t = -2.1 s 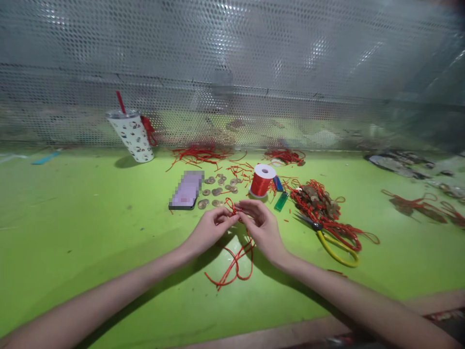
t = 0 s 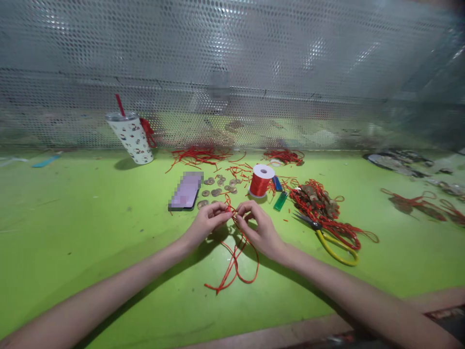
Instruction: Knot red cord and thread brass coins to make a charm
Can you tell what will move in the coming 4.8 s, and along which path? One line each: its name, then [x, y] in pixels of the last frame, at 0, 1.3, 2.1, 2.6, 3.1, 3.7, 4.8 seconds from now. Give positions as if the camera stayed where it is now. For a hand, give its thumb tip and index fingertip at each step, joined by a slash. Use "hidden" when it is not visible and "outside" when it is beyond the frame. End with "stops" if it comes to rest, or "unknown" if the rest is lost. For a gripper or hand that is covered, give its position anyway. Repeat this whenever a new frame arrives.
left hand: [237, 214]/[231, 218] [238, 224]/[232, 224] [241, 221]/[234, 222] [230, 211]/[230, 210] [233, 210]/[233, 214] [239, 217]/[236, 221] [240, 217]/[236, 217]
right hand: [238, 218]/[237, 216] [242, 218]/[242, 216] [259, 223]/[254, 212] [236, 212]/[236, 223] [240, 209]/[236, 217] [238, 214]/[232, 212] [232, 222]/[229, 229]

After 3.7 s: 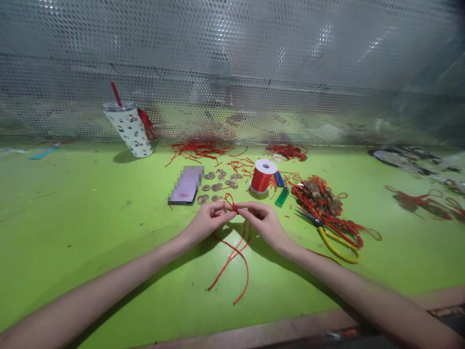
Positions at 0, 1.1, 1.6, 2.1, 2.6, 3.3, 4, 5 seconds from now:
left hand: [240, 213]/[237, 217] [241, 213]/[236, 213] [240, 210]/[235, 214] [236, 209]/[234, 213] [238, 208]/[236, 211] [241, 215]/[239, 221] [240, 208]/[237, 214] [234, 206]/[232, 208]
right hand: [238, 210]/[233, 208] [232, 218]/[229, 225] [238, 211]/[238, 212] [242, 207]/[244, 213] [244, 204]/[245, 209] [238, 210]/[237, 212] [234, 218]/[234, 222] [244, 205]/[245, 212]

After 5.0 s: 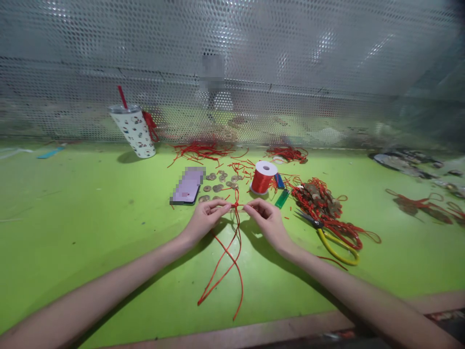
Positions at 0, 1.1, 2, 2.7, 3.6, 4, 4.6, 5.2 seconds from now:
knotted red cord: [236, 207] [236, 207] [236, 209] [237, 213] [233, 210] [235, 213] [238, 214] [239, 216]
left hand: [235, 206]/[233, 209] [237, 211]/[238, 208] [236, 210]/[234, 213] [241, 219]/[238, 223] [237, 210]/[233, 212] [240, 214]/[235, 217] [241, 219]/[239, 223] [243, 225]/[237, 231]
right hand: [244, 206]/[245, 213] [244, 206]/[241, 209] [241, 207]/[240, 212] [236, 212]/[236, 213] [234, 216]/[234, 218] [230, 222]/[237, 226] [236, 213]/[237, 216] [237, 211]/[238, 215]

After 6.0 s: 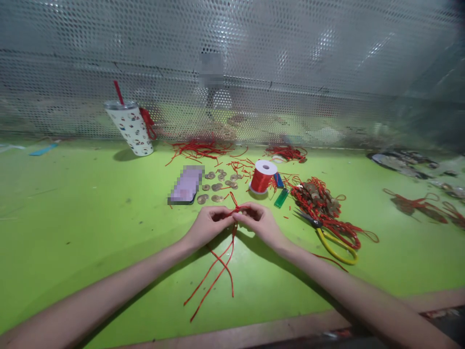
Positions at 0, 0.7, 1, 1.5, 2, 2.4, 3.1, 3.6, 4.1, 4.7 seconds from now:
left hand: [241, 218]/[238, 222] [238, 212]/[236, 216] [238, 211]/[234, 216] [237, 211]/[235, 215] [235, 208]/[229, 215] [236, 210]/[232, 214] [237, 209]/[234, 210] [237, 212]/[234, 215] [239, 213]/[235, 219] [239, 215]/[237, 219]

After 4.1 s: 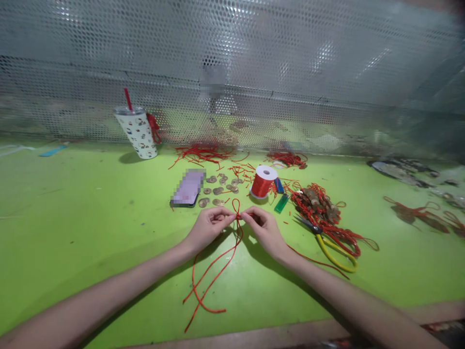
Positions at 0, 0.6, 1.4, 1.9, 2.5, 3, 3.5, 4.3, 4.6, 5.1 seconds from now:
knotted red cord: [238, 216] [238, 219] [247, 209] [239, 213] [232, 213] [236, 215] [230, 212] [234, 214] [235, 215] [238, 222]
left hand: [240, 217]/[235, 223] [239, 219]/[237, 223] [248, 243]/[249, 243] [238, 217]/[238, 214] [234, 215]/[234, 214] [239, 221]/[237, 216] [235, 214]/[230, 214] [233, 214]/[231, 210] [234, 216]/[232, 216] [239, 222]/[235, 224]
right hand: [241, 213]/[240, 221] [238, 216]/[239, 220] [245, 204]/[248, 211] [239, 215]/[240, 211] [240, 219]/[240, 209] [239, 218]/[240, 210] [243, 216]/[242, 216] [239, 221]/[237, 220] [242, 219]/[241, 220] [242, 222]/[242, 224]

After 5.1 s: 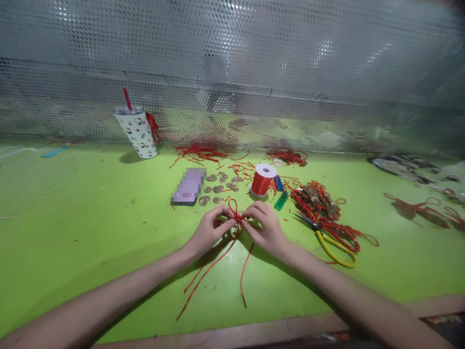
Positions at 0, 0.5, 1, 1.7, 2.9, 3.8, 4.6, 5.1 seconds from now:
knotted red cord: [238, 220] [235, 217] [237, 215] [237, 215] [244, 210] [238, 211] stops
left hand: [239, 220]/[235, 222] [235, 217]/[229, 213] [236, 217]/[231, 211] [230, 217]/[230, 206] [178, 239]/[175, 245] [243, 219]/[240, 218] [243, 218]/[238, 220] [240, 213]/[238, 215]
right hand: [242, 220]/[242, 222] [237, 221]/[239, 218] [236, 217]/[238, 220] [236, 217]/[236, 221] [241, 212]/[243, 217] [240, 213]/[241, 215] [245, 206]/[246, 210] [247, 204]/[249, 208]

